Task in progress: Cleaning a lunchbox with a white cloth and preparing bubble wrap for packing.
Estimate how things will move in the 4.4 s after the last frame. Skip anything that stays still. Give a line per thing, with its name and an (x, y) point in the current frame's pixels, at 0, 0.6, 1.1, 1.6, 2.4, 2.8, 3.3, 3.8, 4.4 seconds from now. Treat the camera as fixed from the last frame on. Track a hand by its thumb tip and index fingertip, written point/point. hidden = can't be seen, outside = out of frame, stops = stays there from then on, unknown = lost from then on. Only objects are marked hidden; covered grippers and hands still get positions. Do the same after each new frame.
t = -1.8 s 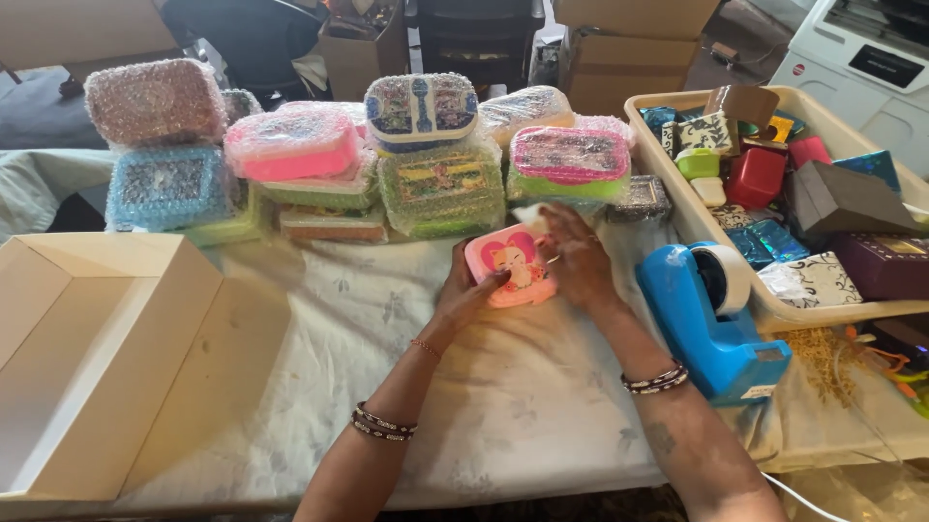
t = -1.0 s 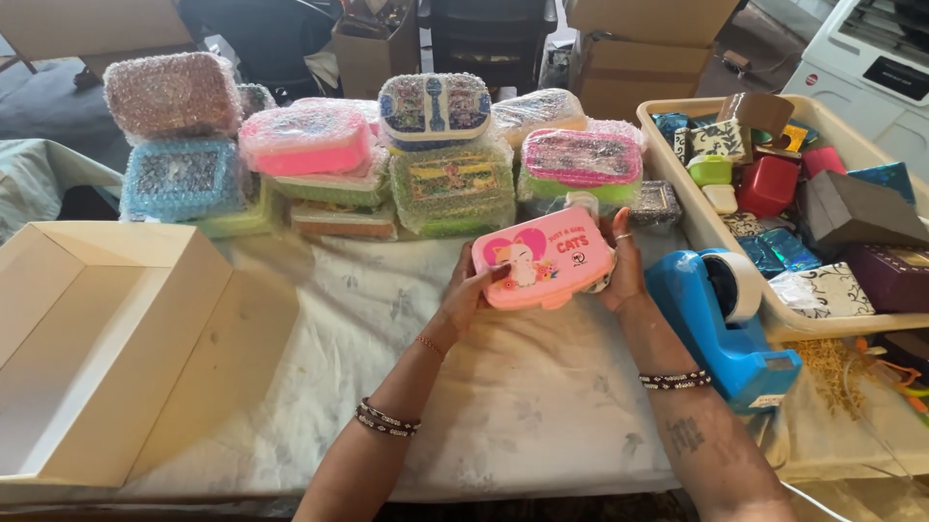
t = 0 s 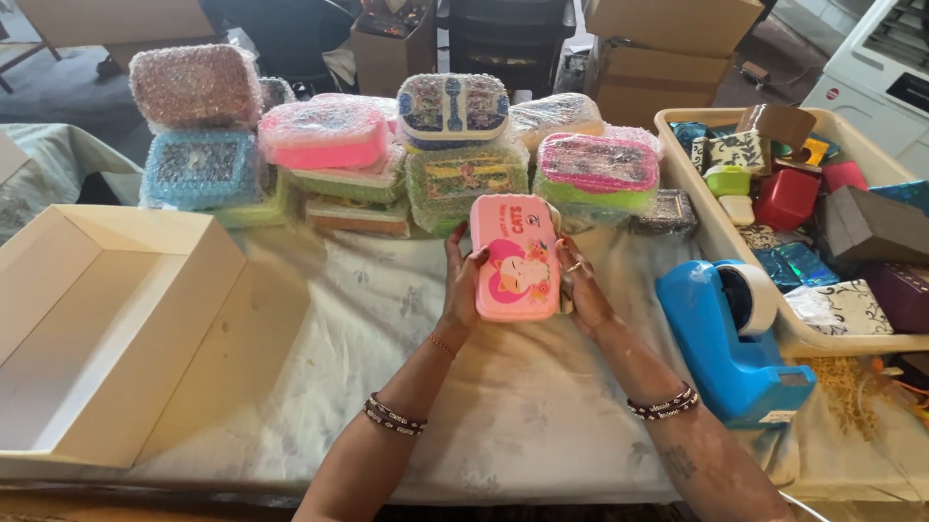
pink cat-print lunchbox: (515, 257) (528, 253) (534, 268) (551, 276) (552, 276) (528, 256) (543, 273) (553, 279) (508, 251)
white cloth: (559, 246) (585, 222) (563, 228) (587, 214) (577, 220) (587, 228) (571, 224) (592, 215) (551, 235)
left hand: (484, 250)/(466, 222) (462, 239)/(436, 217) (525, 276)/(503, 237) (541, 300)/(522, 249) (547, 304)/(527, 246) (497, 256)/(486, 233) (499, 262)/(502, 246) (522, 279)/(507, 249) (489, 252)/(459, 224)
right hand: (562, 243)/(542, 231) (578, 241)/(583, 220) (565, 252)/(577, 225) (599, 227)/(598, 226) (596, 234)/(592, 224) (601, 234)/(586, 230) (601, 228)/(570, 230) (618, 229)/(588, 237) (537, 262)/(539, 233)

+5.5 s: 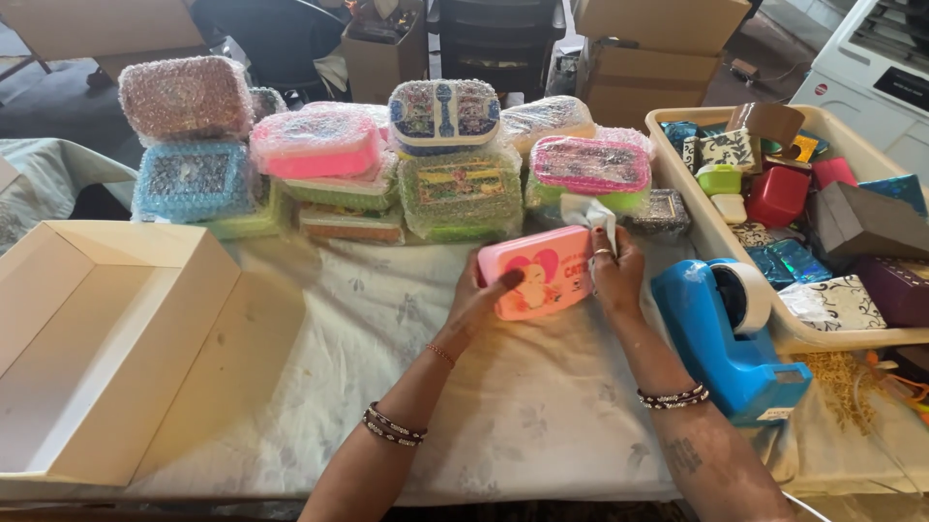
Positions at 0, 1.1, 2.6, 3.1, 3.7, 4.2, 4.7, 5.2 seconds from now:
pink cat-print lunchbox: (537, 273) (549, 267) (518, 243) (537, 271) (484, 243) (538, 269) (567, 264) (542, 271)
white cloth: (595, 222) (516, 245) (575, 267) (577, 215) (544, 232) (579, 227) (482, 319) (585, 218)
left hand: (519, 273)/(498, 243) (541, 308)/(517, 254) (479, 248)/(470, 238) (527, 284)/(516, 253) (456, 243)/(441, 232) (514, 272)/(500, 246) (537, 307)/(521, 255) (536, 297)/(511, 251)
right hand: (596, 230)/(588, 231) (542, 265)/(545, 242) (599, 234)/(566, 239) (595, 228)/(566, 223) (540, 250)/(535, 245) (601, 244)/(595, 219) (505, 309)/(492, 267) (602, 224)/(589, 228)

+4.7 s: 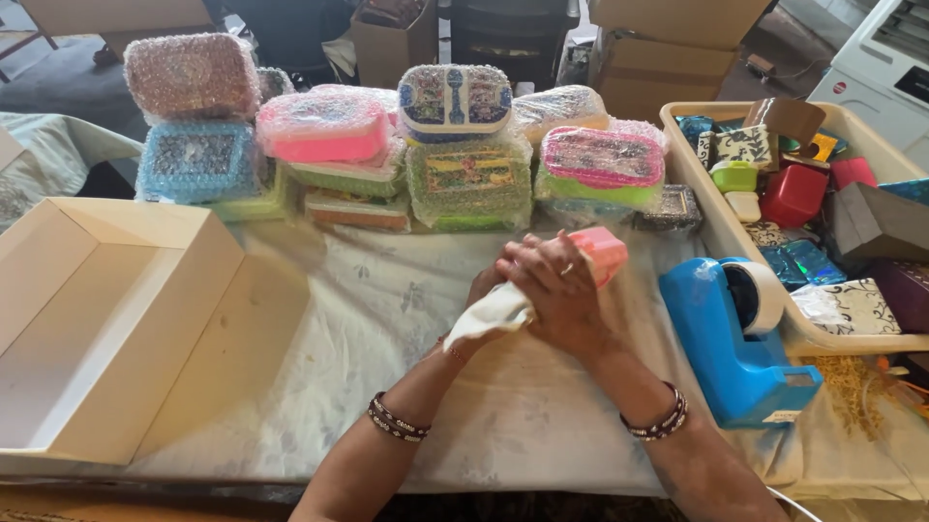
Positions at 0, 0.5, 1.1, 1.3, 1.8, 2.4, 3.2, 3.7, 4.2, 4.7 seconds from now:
pink cat-print lunchbox: (578, 261) (552, 267) (540, 273) (550, 267) (532, 247) (517, 254) (513, 243) (542, 255) (578, 261) (548, 269)
white cloth: (491, 313) (595, 215) (560, 238) (605, 218) (587, 223) (538, 230) (585, 235) (595, 214) (495, 331) (573, 230)
left hand: (546, 302)/(532, 250) (545, 292)/(521, 246) (544, 291)/(518, 243) (545, 290)/(520, 247) (508, 251)/(491, 227) (487, 250)/(476, 222) (470, 232)/(463, 224) (534, 277)/(504, 239) (547, 300)/(526, 253) (555, 300)/(529, 252)
right hand: (514, 304)/(503, 261) (613, 222)/(599, 226) (568, 248)/(576, 208) (615, 223)/(596, 234) (592, 228)/(579, 228) (556, 248)/(538, 236) (597, 233)/(577, 243) (597, 230)/(599, 209) (502, 318)/(499, 274) (593, 241)/(590, 213)

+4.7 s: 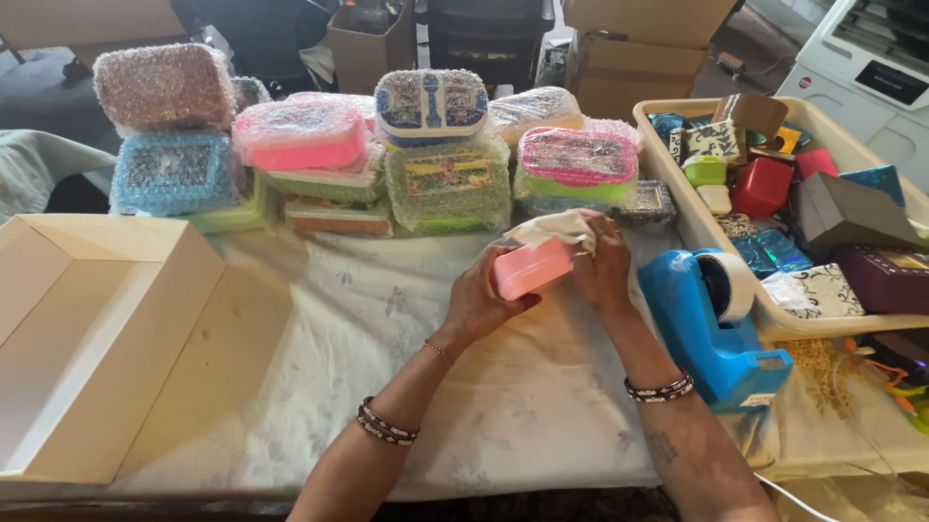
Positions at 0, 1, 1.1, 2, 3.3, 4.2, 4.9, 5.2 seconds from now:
pink cat-print lunchbox: (533, 268) (538, 288) (537, 287) (536, 263) (527, 257) (509, 278) (464, 215) (485, 226)
white cloth: (556, 229) (587, 220) (588, 217) (578, 221) (562, 222) (521, 245) (569, 236) (553, 247)
left hand: (540, 299)/(514, 252) (504, 265)/(503, 255) (503, 264)/(503, 254) (509, 263)/(504, 250) (477, 243)/(454, 223) (499, 264)/(488, 240) (421, 234)/(413, 220) (442, 238)/(432, 221)
right hand: (577, 239)/(572, 212) (597, 220)/(558, 219) (598, 218)/(552, 223) (594, 231)/(569, 224) (588, 232)/(584, 219) (534, 259)/(527, 218) (603, 238)/(619, 213) (568, 271)/(573, 237)

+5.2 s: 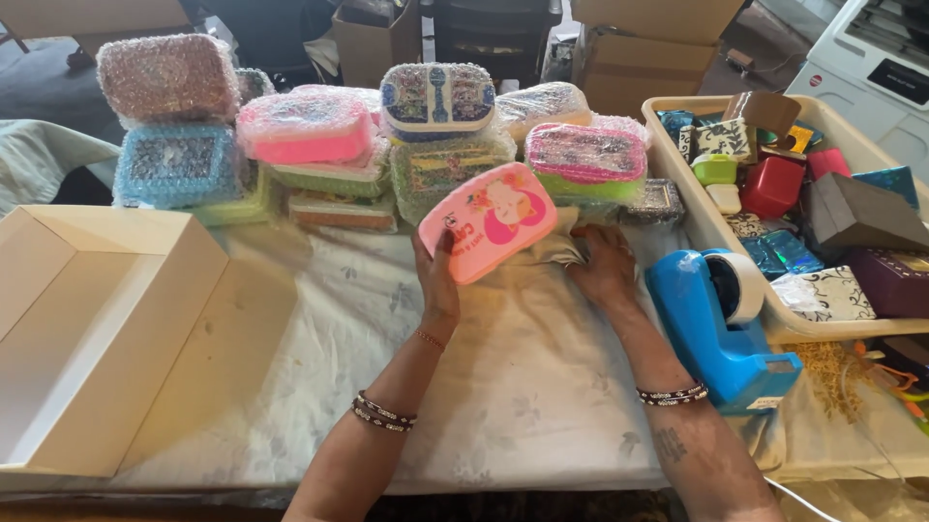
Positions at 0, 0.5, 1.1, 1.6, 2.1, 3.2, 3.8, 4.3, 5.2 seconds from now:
pink cat-print lunchbox: (488, 222) (501, 238) (502, 238) (502, 240) (527, 267) (535, 267) (535, 267) (515, 274) (520, 259)
white cloth: (560, 241) (574, 249) (581, 233) (617, 252) stops
left hand: (445, 233)/(435, 217) (462, 237)/(452, 219) (463, 238)/(452, 221) (462, 238)/(453, 223) (491, 252)/(485, 239) (516, 289)/(516, 285) (519, 290)/(516, 281) (479, 242)/(475, 225) (489, 257)/(479, 222)
right hand: (570, 268)/(575, 234) (542, 270)/(566, 233) (538, 268)/(559, 232) (583, 244)/(590, 217) (603, 242)/(597, 219) (474, 345)/(483, 326) (477, 340)/(480, 313) (512, 278)/(519, 254) (557, 253)/(560, 223)

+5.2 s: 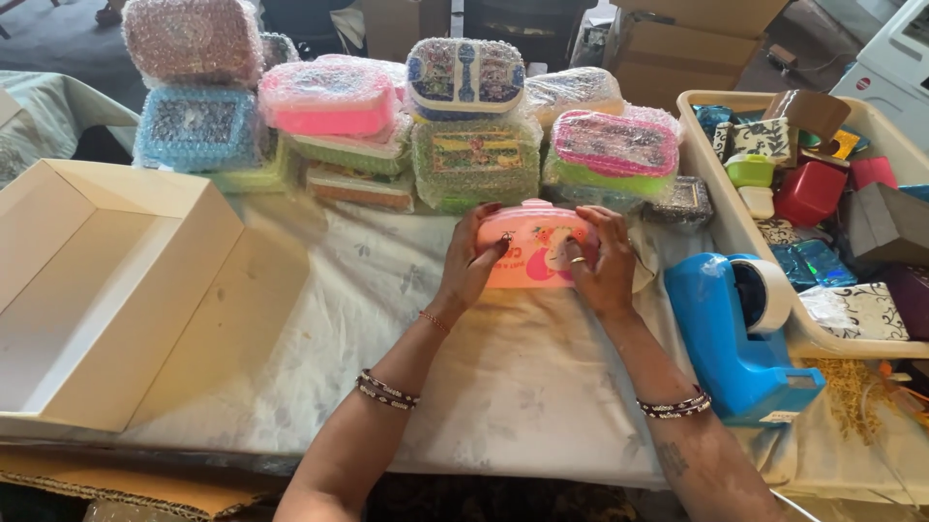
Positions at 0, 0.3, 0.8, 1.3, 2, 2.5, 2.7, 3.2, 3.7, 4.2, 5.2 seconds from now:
pink cat-print lunchbox: (536, 246) (537, 244) (542, 238) (532, 241) (533, 239) (534, 240) (536, 239) (541, 244) (546, 245) (544, 245) (560, 250)
left hand: (505, 242)/(497, 206) (507, 243)/(501, 209) (510, 243)/(497, 205) (506, 232)/(490, 206) (507, 233)/(480, 203) (509, 236)/(488, 206) (511, 238)/(489, 206) (516, 242)/(495, 208) (512, 241)/(494, 208) (494, 232)/(479, 210) (513, 324)/(469, 275)
right hand: (575, 243)/(581, 212) (581, 242)/(586, 213) (585, 235)/(601, 200) (572, 235)/(584, 208) (541, 253)/(554, 237) (554, 247)/(560, 231) (556, 239)/(565, 229) (569, 239)/(577, 230) (591, 223)/(597, 209) (580, 240)/(587, 219) (600, 247)/(611, 228)

